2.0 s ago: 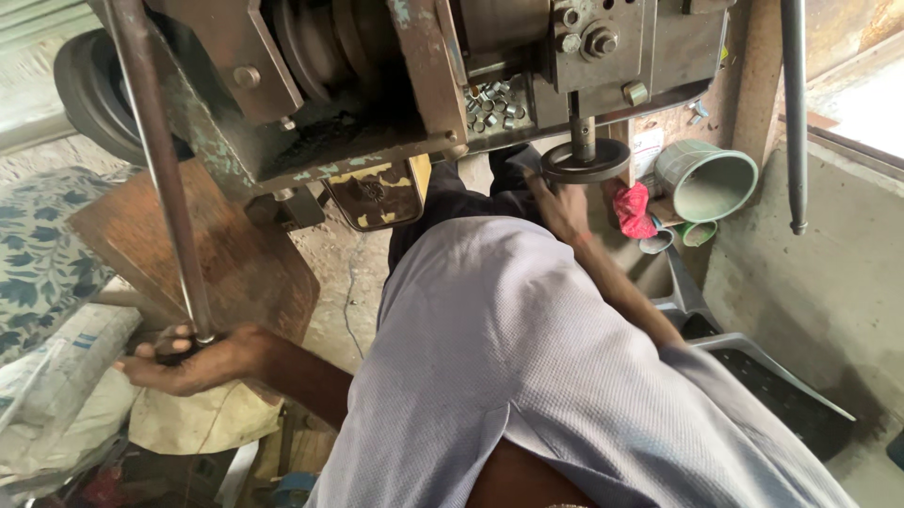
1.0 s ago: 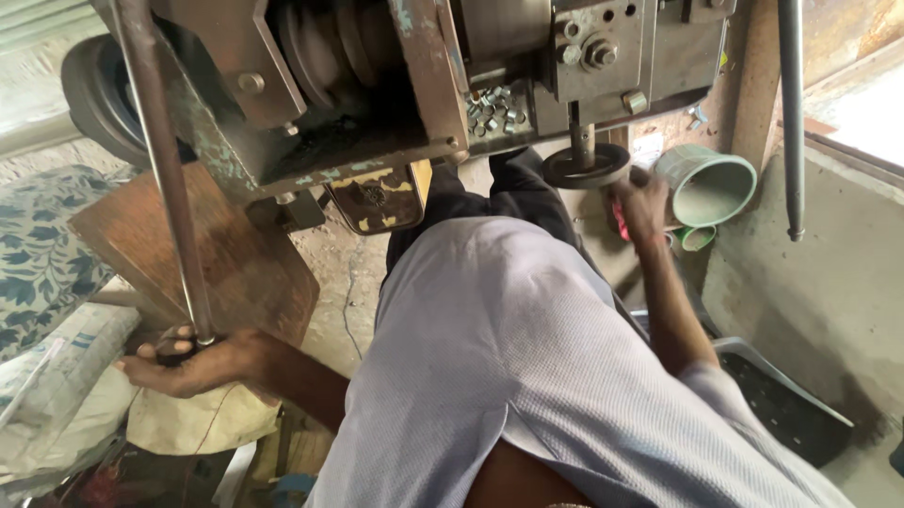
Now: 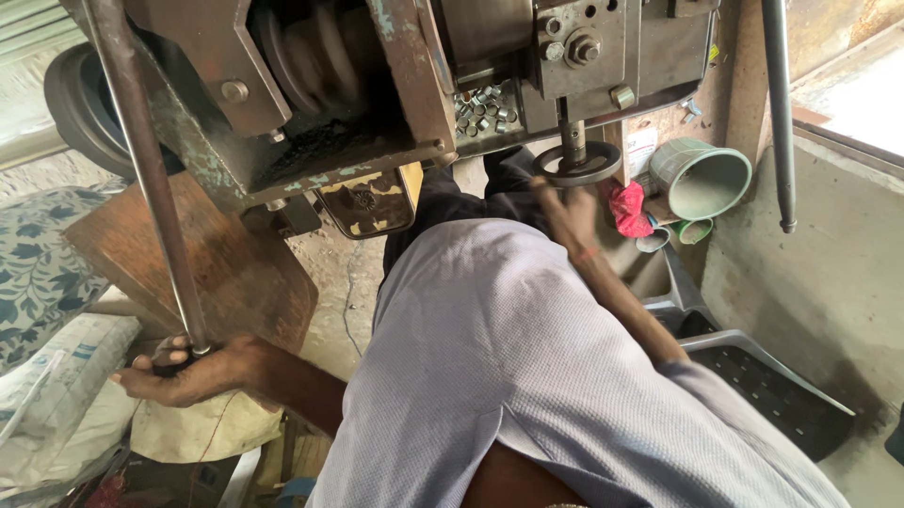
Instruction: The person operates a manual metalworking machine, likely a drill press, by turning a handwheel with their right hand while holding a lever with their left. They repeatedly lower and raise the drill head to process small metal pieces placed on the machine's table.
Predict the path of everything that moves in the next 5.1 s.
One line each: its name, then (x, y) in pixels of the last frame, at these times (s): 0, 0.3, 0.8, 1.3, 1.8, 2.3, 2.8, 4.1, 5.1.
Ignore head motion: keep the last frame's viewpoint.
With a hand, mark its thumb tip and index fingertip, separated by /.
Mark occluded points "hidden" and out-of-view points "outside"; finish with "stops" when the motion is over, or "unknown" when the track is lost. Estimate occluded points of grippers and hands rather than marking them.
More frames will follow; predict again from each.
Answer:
right hand: (550, 178)/(549, 180) (595, 181)/(591, 185) (557, 170)/(556, 160) (542, 188)/(543, 192) (636, 154)/(594, 184) (584, 173)/(583, 172) (567, 176)/(564, 166) (557, 180)/(555, 190) (567, 191)/(559, 187)

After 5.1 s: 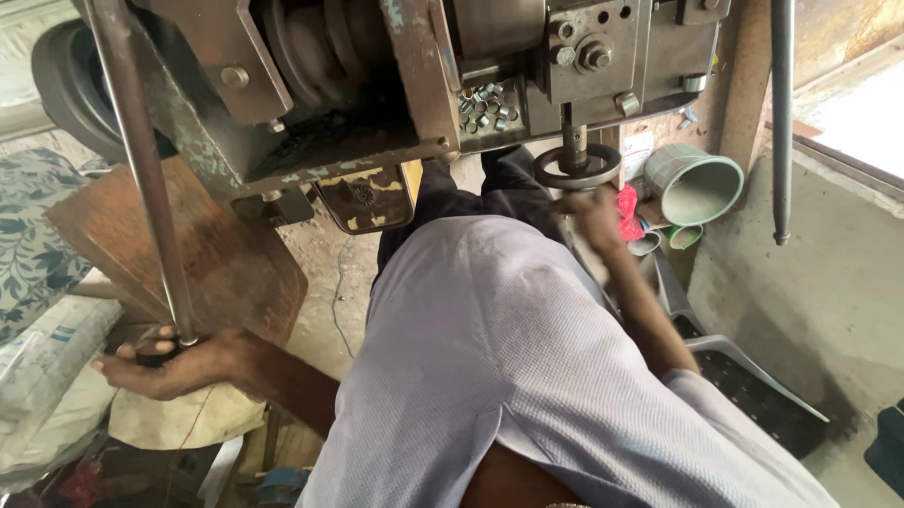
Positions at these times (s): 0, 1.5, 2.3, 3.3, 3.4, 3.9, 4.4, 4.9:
right hand: (569, 194)/(561, 190) (595, 182)/(584, 183) (581, 172)/(580, 171) (557, 182)/(554, 190) (533, 179)/(538, 176) (560, 181)/(561, 185) (587, 183)/(584, 178) (616, 167)/(580, 186)

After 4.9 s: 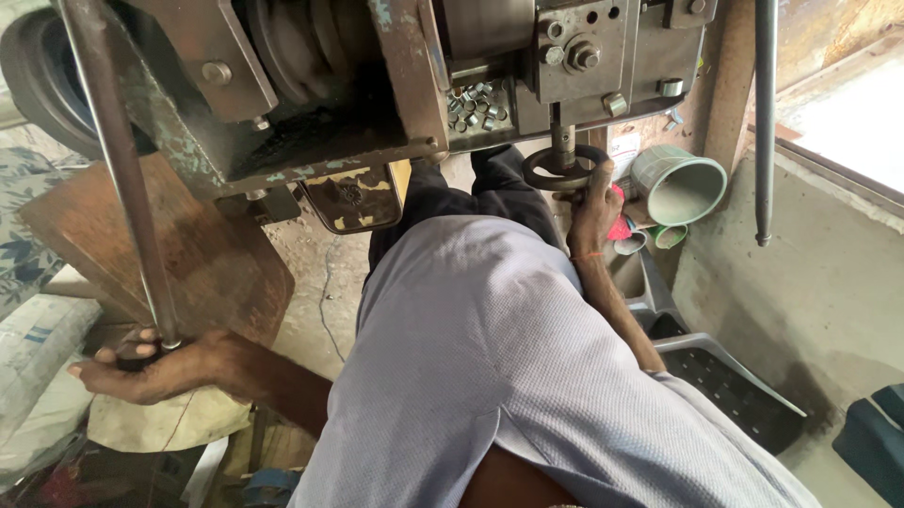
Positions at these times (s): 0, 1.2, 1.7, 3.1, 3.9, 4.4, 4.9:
left hand: (79, 379)/(104, 355) (104, 378)/(118, 350) (77, 376)/(110, 357) (83, 377)/(101, 354) (74, 376)/(110, 358) (83, 381)/(98, 355) (84, 376)/(110, 352)
right hand: (609, 164)/(572, 183) (558, 176)/(553, 165) (579, 167)/(576, 167) (550, 198)/(544, 200) (537, 180)/(539, 172) (620, 163)/(582, 187) (525, 183)/(523, 173)

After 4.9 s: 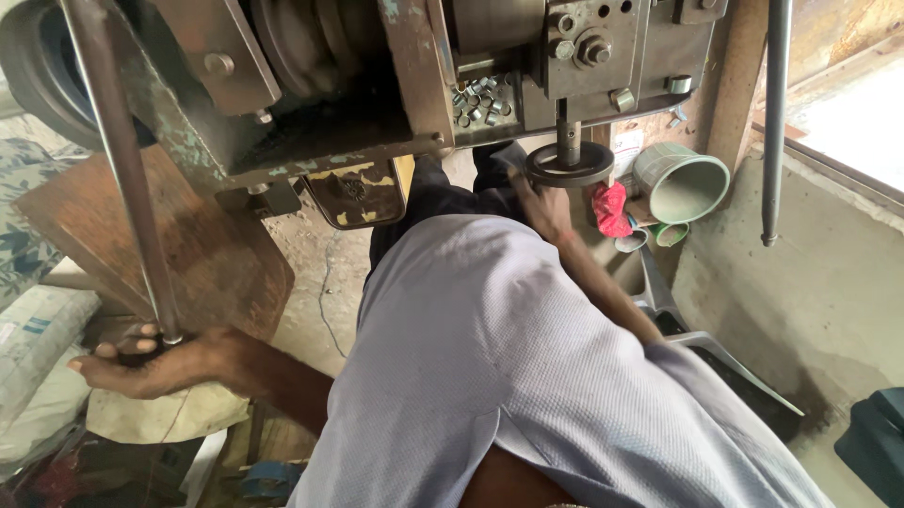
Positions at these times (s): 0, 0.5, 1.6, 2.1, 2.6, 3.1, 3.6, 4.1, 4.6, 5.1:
left hand: (82, 372)/(108, 348) (110, 361)/(101, 353) (84, 375)/(104, 350) (80, 374)/(110, 351) (113, 372)/(114, 348) (83, 373)/(98, 347) (85, 374)/(88, 347) (82, 370)/(102, 347) (91, 369)/(112, 352) (75, 368)/(107, 350)
right hand: (527, 179)/(525, 170) (541, 176)/(544, 174) (623, 160)/(581, 173) (536, 168)/(541, 166) (556, 175)/(555, 164) (583, 171)/(578, 171) (619, 163)/(580, 176) (534, 178)/(535, 180) (539, 186)/(538, 180) (572, 186)/(564, 190)

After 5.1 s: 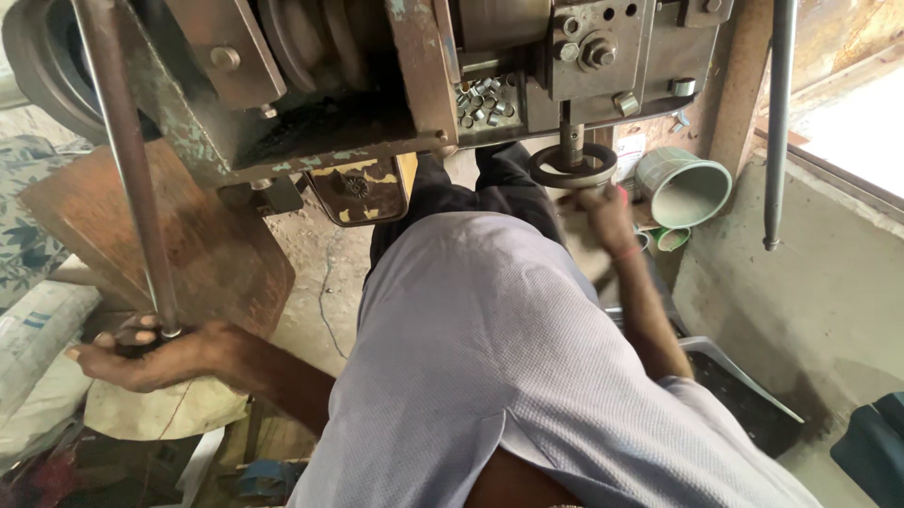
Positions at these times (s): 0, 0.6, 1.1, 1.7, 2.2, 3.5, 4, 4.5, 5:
left hand: (80, 361)/(112, 343) (86, 365)/(98, 341) (94, 363)/(87, 347) (90, 356)/(111, 341) (81, 356)/(112, 341) (82, 356)/(111, 340) (100, 359)/(127, 342) (80, 359)/(112, 341) (86, 363)/(103, 340)
right hand: (578, 188)/(570, 193) (622, 168)/(583, 177) (615, 168)/(586, 191) (556, 192)/(547, 195) (577, 199)/(572, 191) (549, 165)/(557, 167) (565, 172)/(570, 163) (554, 175)/(558, 166) (627, 163)/(587, 187)

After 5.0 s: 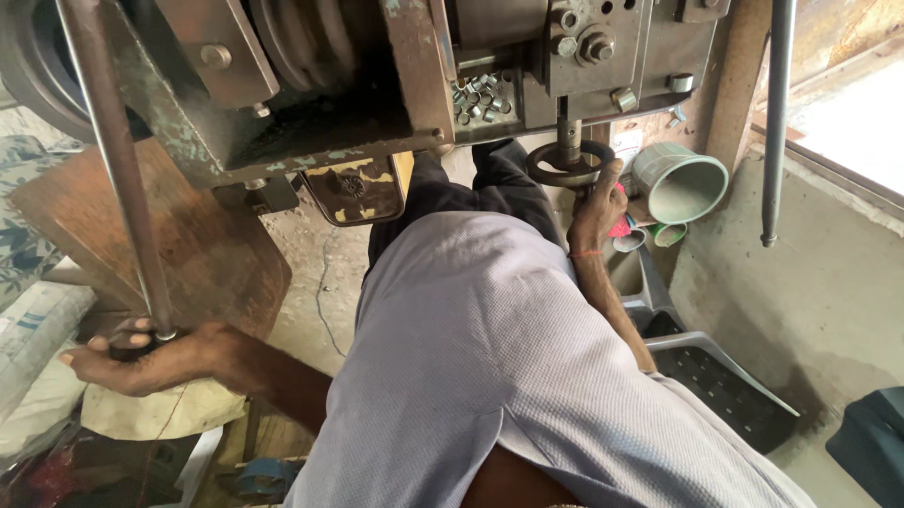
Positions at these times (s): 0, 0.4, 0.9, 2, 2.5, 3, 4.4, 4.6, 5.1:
right hand: (623, 163)/(584, 187) (594, 167)/(570, 191) (565, 197)/(564, 209) (603, 168)/(574, 190) (637, 159)/(591, 177) (586, 172)/(582, 178) (625, 164)/(582, 185) (635, 162)/(590, 184) (562, 162)/(565, 163)

